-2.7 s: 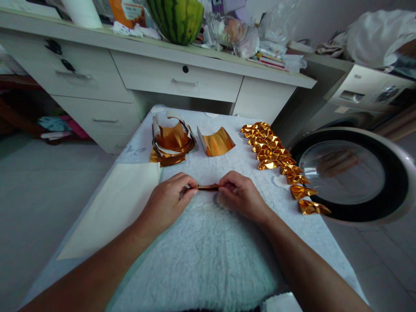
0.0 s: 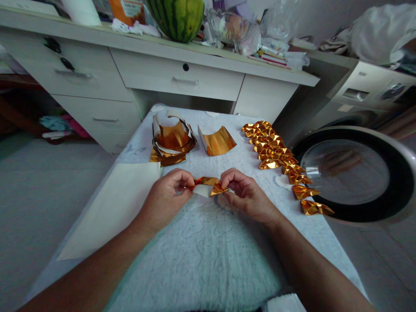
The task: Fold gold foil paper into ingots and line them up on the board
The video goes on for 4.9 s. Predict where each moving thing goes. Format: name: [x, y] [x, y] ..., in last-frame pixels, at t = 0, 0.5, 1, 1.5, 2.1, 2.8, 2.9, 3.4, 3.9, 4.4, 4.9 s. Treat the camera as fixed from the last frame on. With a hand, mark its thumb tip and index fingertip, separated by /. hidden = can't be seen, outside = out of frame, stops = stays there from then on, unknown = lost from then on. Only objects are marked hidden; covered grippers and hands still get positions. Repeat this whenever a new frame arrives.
left hand: [192, 190]/[192, 187] [190, 195]/[198, 196] [191, 200]/[201, 200] [196, 200]/[197, 204] [197, 197]/[197, 201] [196, 192]/[191, 198] [196, 192]/[189, 199] [191, 192]/[191, 193] [197, 193]/[198, 196] [192, 195]/[200, 196] [192, 194]/[200, 196]
right hand: [222, 196]/[224, 190] [226, 194]/[220, 193] [222, 197]/[215, 197] [218, 197]/[215, 201] [218, 194]/[213, 199] [215, 190]/[219, 195] [215, 189]/[219, 195] [217, 191]/[220, 192] [207, 190]/[210, 193] [207, 193]/[208, 177] [224, 193]/[219, 168]

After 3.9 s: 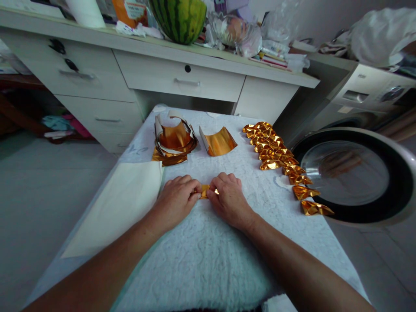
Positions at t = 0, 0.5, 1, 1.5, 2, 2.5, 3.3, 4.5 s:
left hand: [198, 193]/[199, 196] [193, 195]/[201, 196] [193, 194]/[201, 196] [193, 194]/[202, 196] [191, 195]/[202, 196] [186, 195]/[202, 196] [198, 198]/[202, 193] [192, 185]/[196, 189]
right hand: [208, 190]/[211, 193] [208, 193]/[209, 177] [224, 193]/[220, 168] [220, 188]/[213, 186] [214, 194]/[207, 196] [215, 194]/[207, 196] [214, 194]/[210, 196] [222, 192]/[216, 192]

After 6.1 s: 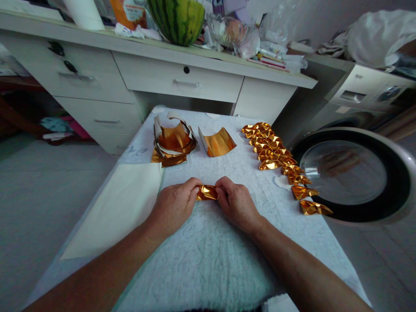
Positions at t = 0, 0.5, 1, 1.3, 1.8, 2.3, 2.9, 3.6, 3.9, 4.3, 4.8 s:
left hand: [197, 189]/[201, 189] [199, 187]/[203, 188] [199, 189]/[204, 186] [199, 189]/[203, 186] [198, 190]/[203, 185] [198, 187]/[203, 187] [198, 187]/[203, 186] [198, 186]/[203, 182] [200, 187]/[205, 184] [199, 187]/[204, 185] [203, 188]/[209, 183]
right hand: [219, 190]/[215, 193] [219, 187]/[217, 191] [219, 188]/[216, 191] [218, 188]/[215, 192] [217, 189]/[214, 190] [218, 187]/[215, 186] [219, 185]/[215, 184] [222, 187]/[220, 186] [221, 186]/[219, 190] [219, 189]/[217, 191] [226, 184]/[222, 187]

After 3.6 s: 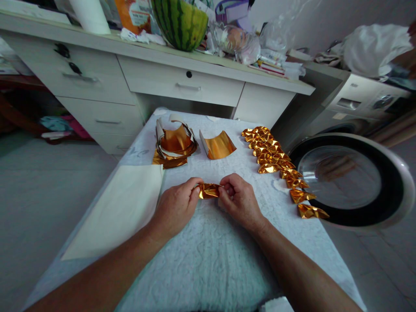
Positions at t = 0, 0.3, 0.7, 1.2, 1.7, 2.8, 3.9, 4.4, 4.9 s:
folded gold foil ingot: [209, 191] [210, 192] [208, 192] [213, 192] [258, 177] [273, 178] stops
right hand: [222, 190]/[219, 189] [221, 189]/[219, 192] [218, 191]/[217, 194] [226, 187]/[222, 189] [270, 173]/[265, 174] [288, 173]/[281, 170] [205, 159]/[205, 154] [212, 155]/[207, 160] [212, 154]/[209, 158]

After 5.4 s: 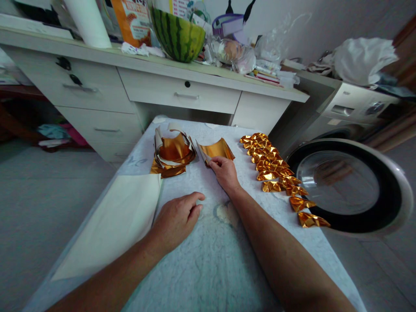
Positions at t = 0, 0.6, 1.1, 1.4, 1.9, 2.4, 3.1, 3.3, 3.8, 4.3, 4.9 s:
gold foil sheet: [216, 151] [217, 151] [212, 152] [217, 147] [213, 174] [216, 188] [217, 192] [214, 194] [213, 196] stops
left hand: [200, 205]/[205, 200] [200, 205]/[205, 201] [200, 206]/[206, 202] [201, 206]/[206, 201] [192, 196]/[189, 177] [203, 201]/[202, 209] [199, 205]/[199, 208] [192, 196]/[196, 197] [188, 193]/[192, 178] [197, 210]/[205, 201] [195, 199]/[198, 199]
right hand: [209, 162]/[206, 165] [208, 163]/[206, 165] [220, 156]/[218, 160] [229, 156]/[230, 153] [228, 187]/[227, 187] [234, 178]/[235, 166] [234, 174]/[232, 174] [235, 176]/[232, 175] [235, 192]/[227, 186] [230, 196]/[221, 196] [221, 193]/[223, 195]

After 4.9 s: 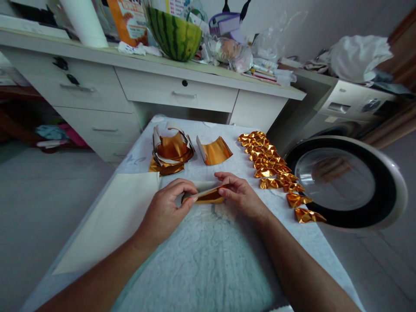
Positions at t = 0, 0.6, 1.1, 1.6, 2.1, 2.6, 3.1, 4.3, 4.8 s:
left hand: [193, 196]/[196, 196] [193, 192]/[192, 190] [194, 189]/[193, 193] [193, 191]/[191, 191] [190, 189]/[188, 190] [192, 188]/[189, 184] stops

